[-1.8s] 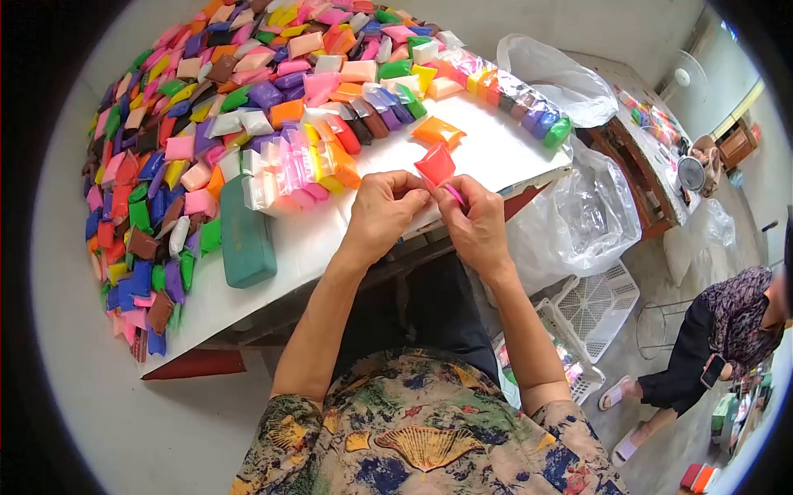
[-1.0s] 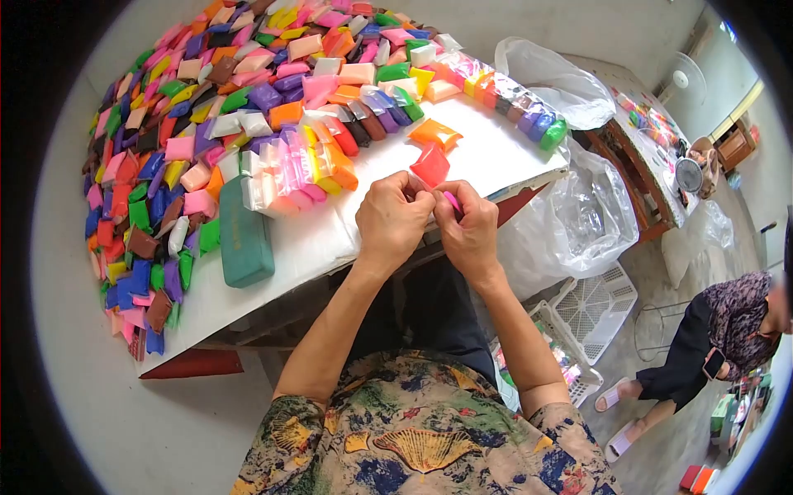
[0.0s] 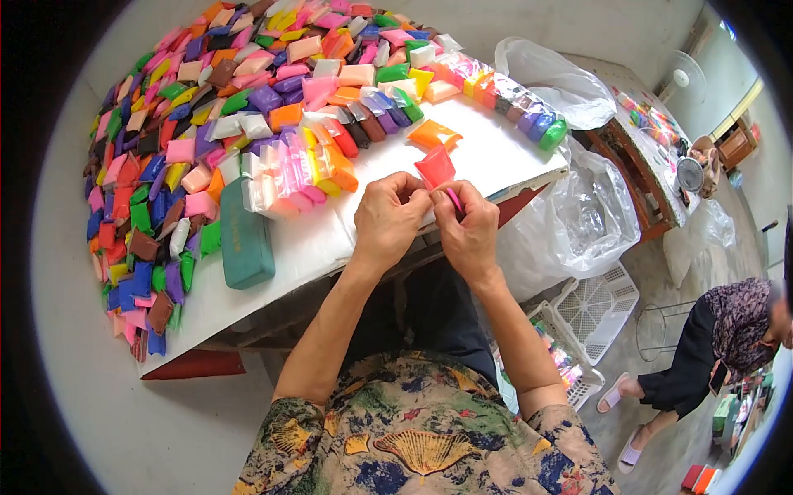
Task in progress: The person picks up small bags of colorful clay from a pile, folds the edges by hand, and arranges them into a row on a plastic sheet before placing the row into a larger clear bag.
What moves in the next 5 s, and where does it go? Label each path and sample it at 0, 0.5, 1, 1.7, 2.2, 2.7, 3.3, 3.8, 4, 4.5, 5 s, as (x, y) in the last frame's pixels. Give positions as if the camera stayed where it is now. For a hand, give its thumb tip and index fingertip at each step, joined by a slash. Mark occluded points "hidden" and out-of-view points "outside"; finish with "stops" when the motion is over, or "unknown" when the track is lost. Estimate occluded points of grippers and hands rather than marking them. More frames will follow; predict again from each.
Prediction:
pink plastic sculpting tool: (452, 198) (439, 199) (441, 192) (448, 194) (447, 197) (446, 202) (444, 204) (453, 199) (477, 185) (490, 135) (463, 138)
left hand: (425, 191)/(423, 197) (425, 197)/(422, 202) (425, 199)/(423, 200) (414, 200)/(422, 201) (425, 201)/(423, 202) (407, 211)/(410, 200) (420, 219)/(420, 211) (412, 240)/(410, 237) (421, 285)/(418, 284) (410, 294)/(406, 287) (422, 306)/(412, 307)
right hand: (438, 193)/(439, 194) (428, 197)/(439, 192) (431, 192)/(435, 191) (439, 193)/(439, 193) (435, 196)/(438, 191) (431, 200)/(437, 192) (430, 205)/(434, 196) (444, 199)/(439, 180) (469, 182)/(465, 173) (494, 145)/(500, 141) (450, 159)/(449, 141)

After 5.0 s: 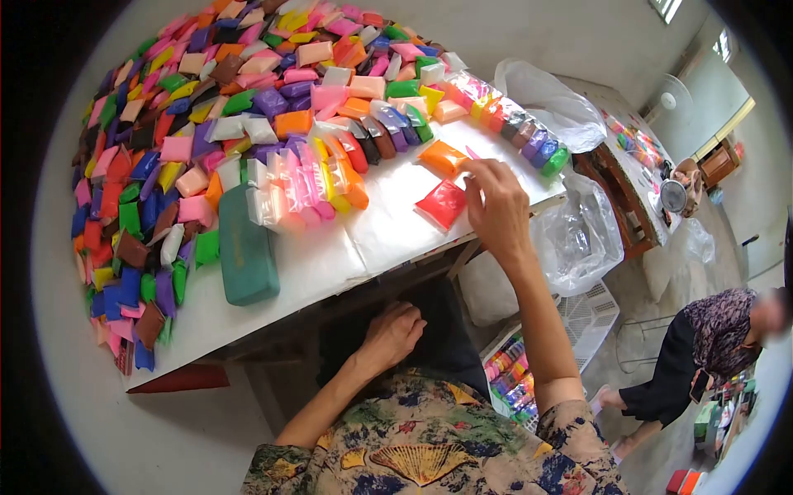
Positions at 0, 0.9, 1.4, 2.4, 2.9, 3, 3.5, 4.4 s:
red clay bag: (441, 204) (415, 218) (411, 216) (427, 215) (428, 216) (432, 223) (431, 224) (361, 173)
left hand: (424, 324)/(414, 325) (407, 266)/(408, 253) (417, 255)/(408, 223) (415, 244)/(413, 239) (414, 250)/(413, 240) (413, 254)/(413, 242) (402, 263)/(400, 246) (371, 265)/(374, 244)
right hand: (464, 183)/(464, 165) (407, 237)/(417, 202) (404, 246)/(408, 205) (449, 235)/(455, 231) (449, 240)/(456, 237) (450, 247)/(461, 242) (440, 229)/(434, 221) (374, 192)/(376, 176)

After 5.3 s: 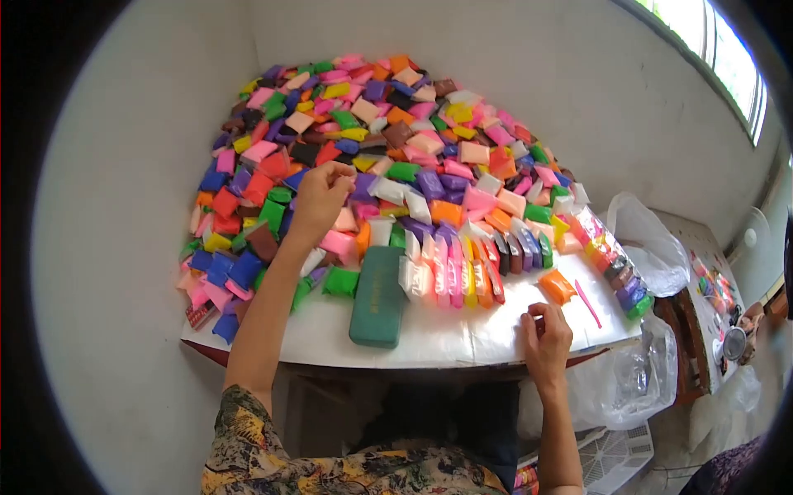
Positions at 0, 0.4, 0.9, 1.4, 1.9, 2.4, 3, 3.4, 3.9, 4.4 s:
black clay bag: (380, 166) (407, 190) (450, 230) (502, 282) (538, 325) (528, 325) (538, 329) (540, 329) (542, 328) (543, 338)
left hand: (347, 178)/(350, 174) (363, 154)/(364, 146) (372, 149)/(370, 140) (483, 280)/(494, 270) (517, 339)/(524, 324) (506, 342)/(511, 328) (518, 348)/(517, 333) (521, 346)/(518, 344) (518, 350)/(519, 346) (523, 360)/(524, 352)
right hand: (526, 316)/(532, 312) (529, 317)/(532, 314) (529, 317)/(532, 315) (538, 322)/(537, 299) (530, 340)/(541, 316) (515, 351)/(531, 314) (542, 353)/(567, 324) (545, 351)/(553, 349) (547, 351)/(552, 350) (545, 367)/(556, 357)

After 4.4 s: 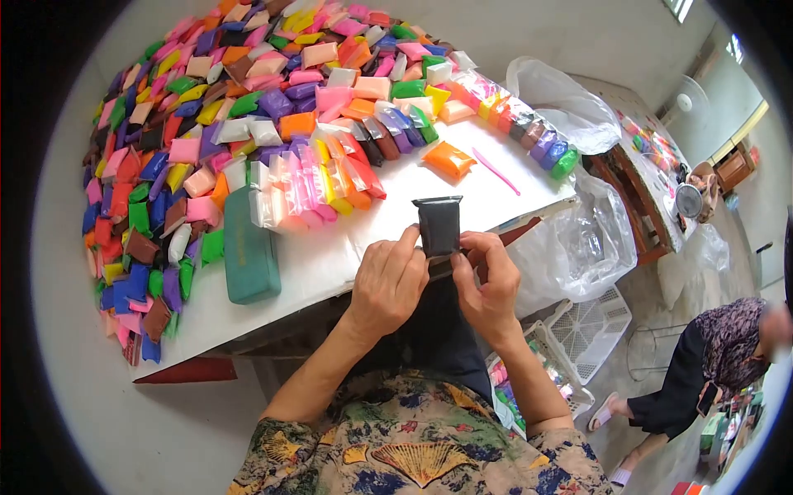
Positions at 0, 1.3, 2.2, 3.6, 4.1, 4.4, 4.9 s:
black clay bag: (439, 225) (377, 171) stops
brown clay bag: (236, 70) (236, 70) (236, 70) (221, 86) (432, 219) (419, 228) (412, 229)
left hand: (421, 259)/(417, 250) (380, 258)/(387, 242) (178, 146)/(188, 138) (213, 91)/(221, 78) (393, 224)/(401, 192) (381, 236)/(385, 219) (398, 253)/(396, 229)
right hand: (455, 260)/(464, 244) (395, 191)/(390, 158) (420, 204)/(422, 196) (418, 201)/(421, 195) (432, 238)/(441, 203) (416, 253)/(422, 211) (414, 251)/(412, 207)

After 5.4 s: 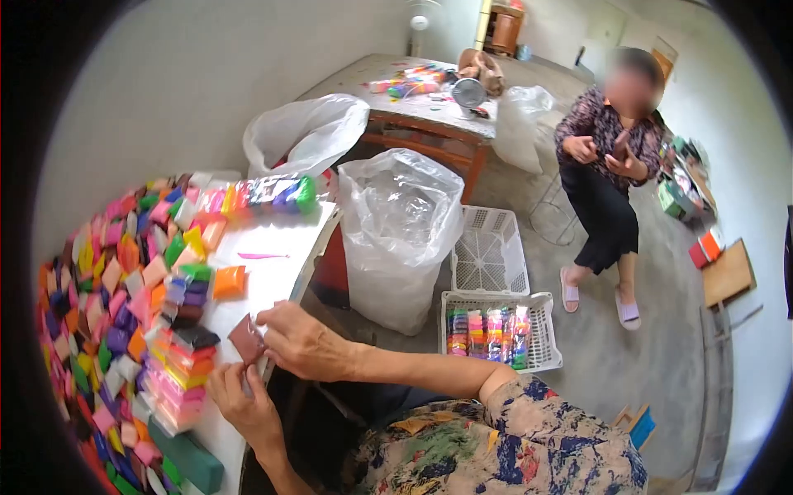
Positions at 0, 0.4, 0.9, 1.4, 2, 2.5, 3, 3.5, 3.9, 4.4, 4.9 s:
brown clay bag: (247, 339) (248, 336) (248, 332) (238, 349) (228, 334) (194, 324) stops
left hand: (248, 371)/(241, 369) (249, 370)/(243, 367) (249, 366)/(246, 362) (254, 372)/(249, 372) (242, 399)/(236, 396) (247, 399)/(238, 395) (249, 404)/(238, 399) (191, 458)/(180, 452) (102, 369)/(99, 365) (116, 338)/(103, 339) (130, 343)/(109, 343)
right hand: (272, 355)/(267, 337) (268, 351)/(263, 338) (269, 349)/(263, 338) (266, 351)/(267, 340) (238, 338)/(234, 317) (214, 325)/(194, 308) (204, 332)/(192, 316) (210, 331)/(197, 311) (230, 331)/(215, 312) (230, 329)/(219, 317) (234, 331)/(223, 320)

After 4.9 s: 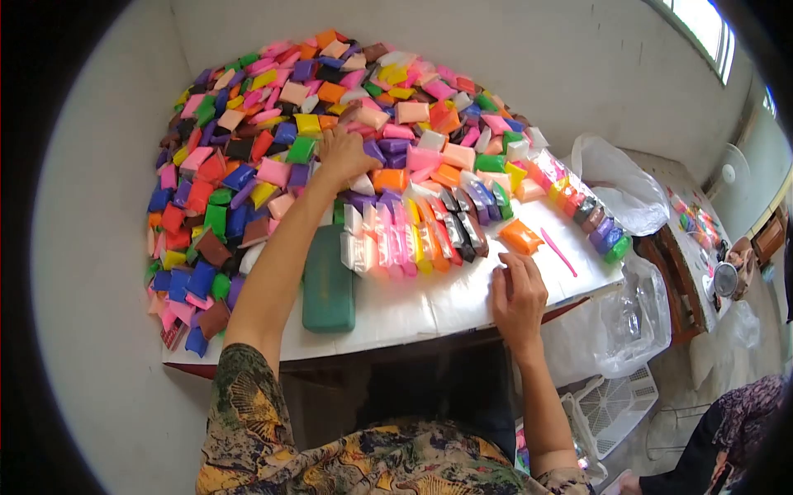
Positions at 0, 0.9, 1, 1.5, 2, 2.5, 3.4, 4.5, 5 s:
purple clay bag: (370, 152) (517, 297) (520, 311) (504, 294) (492, 300) (503, 305) (495, 299) (496, 294) (511, 293)
left hand: (377, 167)/(355, 144) (496, 274)/(493, 279) (496, 286)/(497, 293) (473, 299)/(471, 300) (467, 303)/(467, 303) (493, 302)/(484, 297) (481, 301)/(480, 284) (473, 310)/(476, 305) (491, 324)/(490, 312)
right hand: (499, 275)/(502, 259) (513, 296)/(505, 279) (519, 306)/(510, 294) (501, 299)/(513, 277) (475, 322)/(498, 282) (486, 324)/(509, 296) (485, 320)/(504, 285) (505, 316)/(511, 314) (514, 310)/(528, 308)

